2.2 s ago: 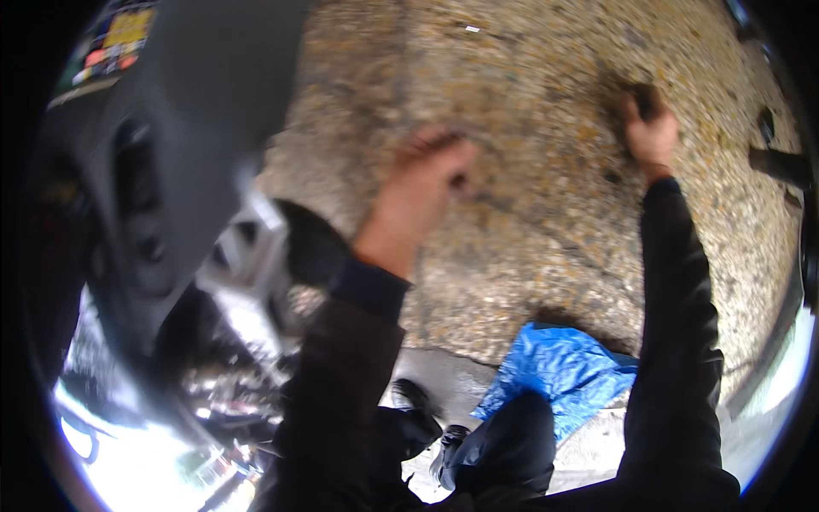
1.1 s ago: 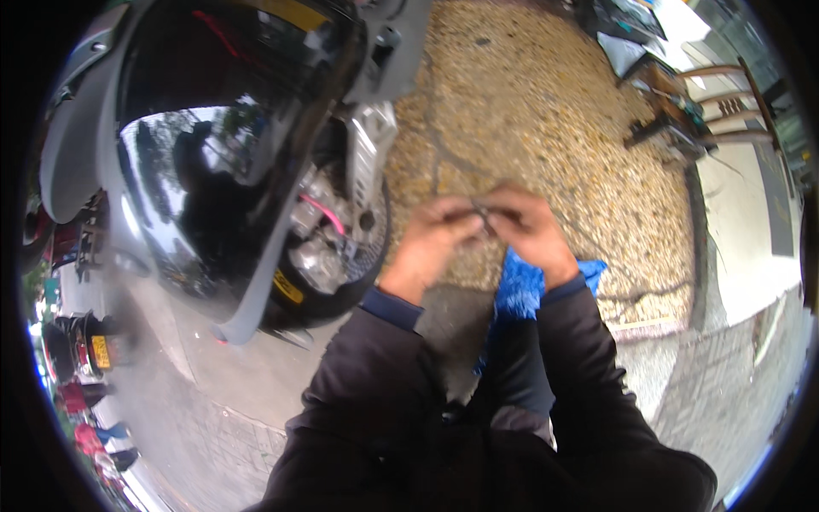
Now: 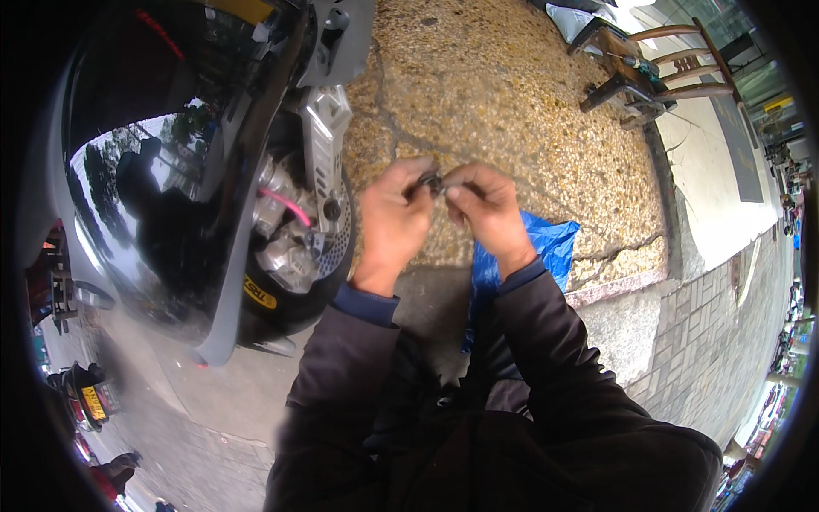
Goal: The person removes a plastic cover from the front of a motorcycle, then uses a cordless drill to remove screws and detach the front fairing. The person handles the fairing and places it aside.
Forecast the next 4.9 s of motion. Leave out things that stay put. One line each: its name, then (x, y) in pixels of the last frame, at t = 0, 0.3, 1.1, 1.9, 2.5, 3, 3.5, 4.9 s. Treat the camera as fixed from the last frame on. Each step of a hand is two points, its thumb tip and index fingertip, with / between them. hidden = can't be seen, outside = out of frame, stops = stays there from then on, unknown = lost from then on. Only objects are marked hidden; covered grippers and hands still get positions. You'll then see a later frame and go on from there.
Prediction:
grey plastic side fairing panel: (335, 32) (335, 32) (335, 32) (335, 32) (388, 20) (380, 5) outside outside
blue plastic bag: (527, 253) (527, 253) (527, 253) (528, 265) (562, 66) stops
small black clip: (429, 182) (431, 179) (451, 197) hidden hidden hidden hidden hidden
small silver bolt: (442, 188) (441, 185) (473, 208) hidden hidden hidden hidden hidden
left hand: (422, 190)/(426, 162) (427, 190)/(430, 166) (443, 199)/(450, 185) (313, 151)/(320, 149) (407, 86)/(405, 80) (396, 69)/(393, 69) (291, 91)/(292, 87) (285, 92)/(289, 86)
right hand: (447, 191)/(443, 187) (446, 185)/(443, 182) (484, 203)/(476, 206) (479, 287)/(472, 268) (474, 173)/(477, 179) (355, 97)/(359, 89) (336, 59)/(330, 59) (302, 71)/(296, 79)

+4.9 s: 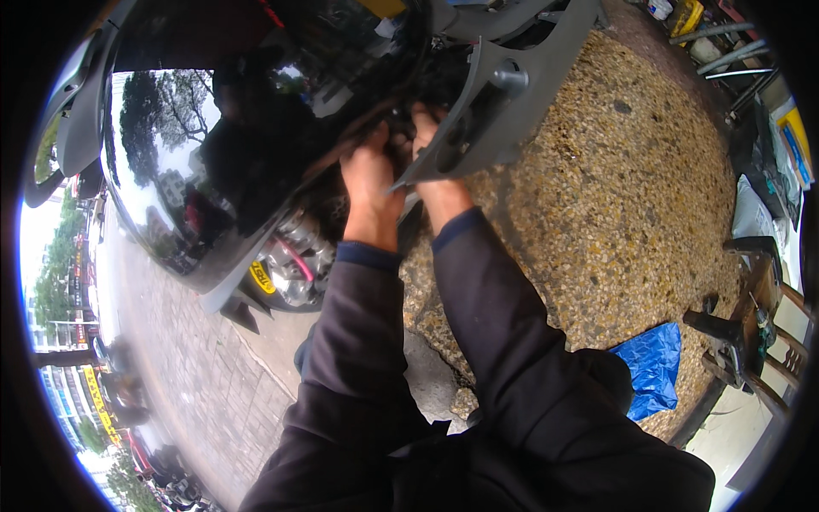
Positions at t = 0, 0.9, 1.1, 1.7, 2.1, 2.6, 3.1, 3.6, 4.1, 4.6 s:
left hand: (378, 123)/(386, 117) (395, 128)/(388, 109) (398, 128)/(389, 107) (393, 131)/(389, 103) (395, 122)/(388, 105) (398, 122)/(390, 108) (399, 122)/(411, 124) (398, 115)/(394, 101) (398, 111)/(391, 98) (400, 103)/(402, 101)
right hand: (416, 103)/(410, 105) (418, 104)/(412, 107) (419, 106)/(414, 106) (417, 110)/(415, 105) (413, 110)/(412, 107) (402, 126)/(400, 115) (416, 110)/(414, 97) (413, 112)/(410, 101) (414, 110)/(416, 99) (408, 106)/(413, 105)

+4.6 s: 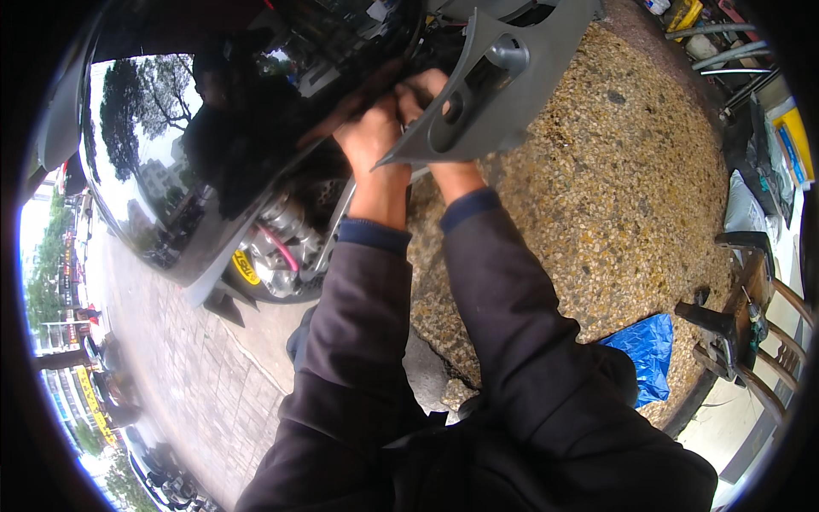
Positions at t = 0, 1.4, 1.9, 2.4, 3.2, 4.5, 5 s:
left hand: (391, 85)/(393, 83) (370, 102)/(375, 95) (363, 102)/(369, 93) (376, 102)/(369, 91) (385, 97)/(377, 94) (356, 115)/(371, 105) (382, 123)/(371, 105)
right hand: (399, 88)/(404, 87) (405, 94)/(407, 88) (393, 97)/(394, 91) (434, 112)/(432, 102) (440, 123)/(441, 117) (384, 102)/(389, 100) (386, 120)/(391, 112)

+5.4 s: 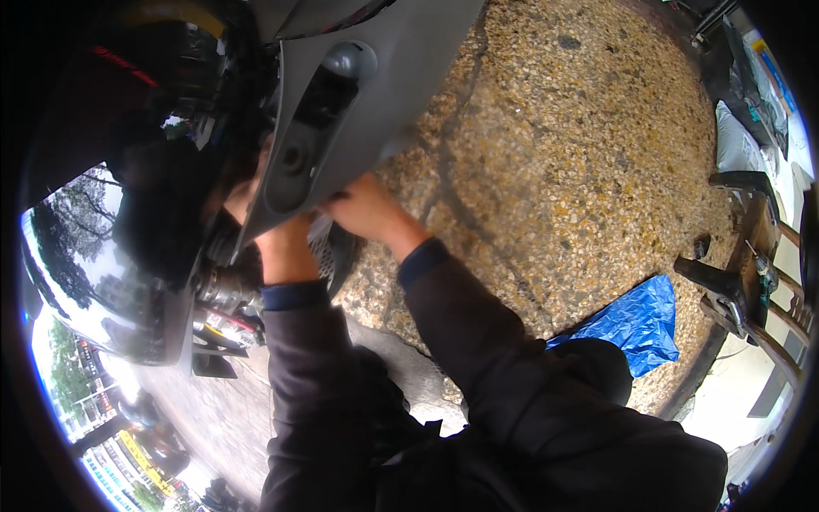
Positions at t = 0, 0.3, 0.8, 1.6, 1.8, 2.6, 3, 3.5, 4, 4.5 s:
grey plastic side fairing panel: (328, 96) (328, 96) (328, 96) (308, 93) (303, 96) (303, 89) (303, 86) (305, 84) (307, 82) (305, 91)
left hand: (291, 160)/(274, 142) (275, 154)/(267, 145) (282, 175)/(274, 168) (233, 220)/(231, 193) (247, 215)/(253, 203) (244, 185)/(250, 187) (247, 183)/(251, 189) (244, 183)/(247, 191) (245, 183)/(245, 189) (333, 201)/(331, 203)
right hand: (318, 194)/(318, 183) (476, 125)/(477, 128) (513, 111)/(520, 100) (416, 89)/(410, 86) (344, 105)/(331, 94) (304, 143)/(296, 115) (306, 143)/(297, 113) (300, 143)/(294, 114) (303, 142)/(295, 117) (359, 144)/(346, 137)

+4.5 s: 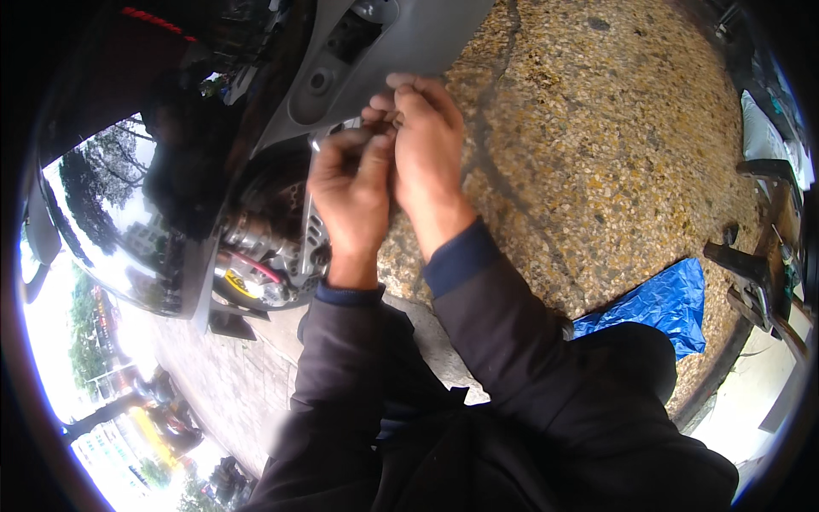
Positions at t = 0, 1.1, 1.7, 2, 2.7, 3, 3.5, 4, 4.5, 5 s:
silver screw with washer: (397, 119) (374, 154) (354, 139) (338, 131) (352, 94) (345, 87) (322, 87) stops
left hand: (375, 142)/(373, 145) (372, 161)/(369, 166) (354, 148)/(356, 153) (345, 144)/(348, 144) (299, 116)/(299, 114) (309, 109)/(304, 99) (307, 115)/(299, 91) (309, 116)/(302, 82) (311, 110)/(296, 81) (316, 115)/(313, 93)
right hand: (404, 90)/(390, 83) (374, 126)/(364, 125) (361, 147)/(353, 128) (342, 134)/(335, 122) (355, 104)/(352, 92) (351, 97)/(348, 85) (329, 91)/(325, 79) (327, 84)/(325, 68) (329, 82)/(327, 61) (324, 86)/(330, 58)

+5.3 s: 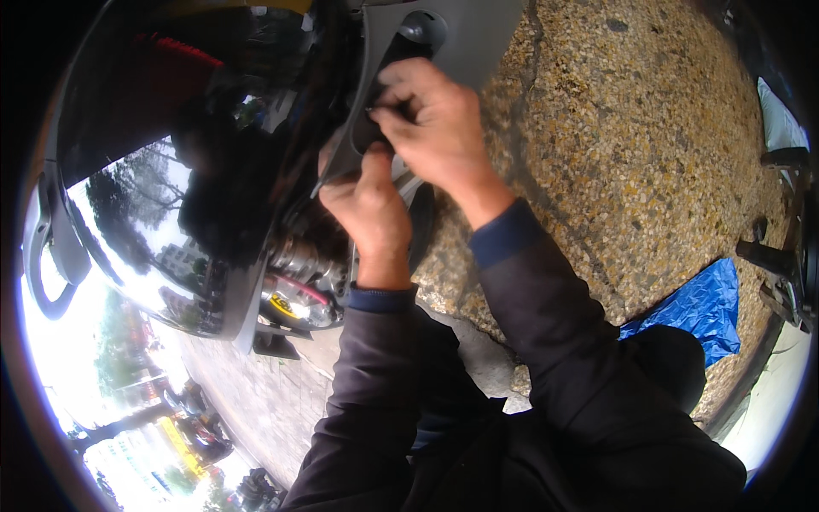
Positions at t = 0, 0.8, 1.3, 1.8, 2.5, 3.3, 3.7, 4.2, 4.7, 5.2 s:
grey plastic side fairing panel: (407, 54) (437, 51) (438, 51) (458, 59) (481, 62) (482, 60) (475, 62) (458, 61) (465, 55) (465, 55)
silver screw with washer: (371, 110) (409, 115) (410, 117) (522, 140) (366, 104) (364, 105) (367, 96) hidden hidden hidden
left hand: (377, 145)/(363, 123) (405, 181)/(393, 113) (407, 181)/(394, 113) (430, 182)/(407, 117) (469, 228)/(437, 131) (458, 225)/(435, 136) (451, 215)/(418, 131) (367, 185)/(356, 141) (342, 128)/(336, 104) (342, 132)/(335, 104)
right hand: (380, 110)/(388, 83) (416, 122)/(415, 103) (420, 117)/(417, 112) (528, 131)/(524, 128) (368, 104)/(369, 98) (369, 100)/(364, 94) (367, 96)/(366, 91) (367, 105)/(369, 95) (370, 101)/(370, 87) (371, 98)/(374, 88)

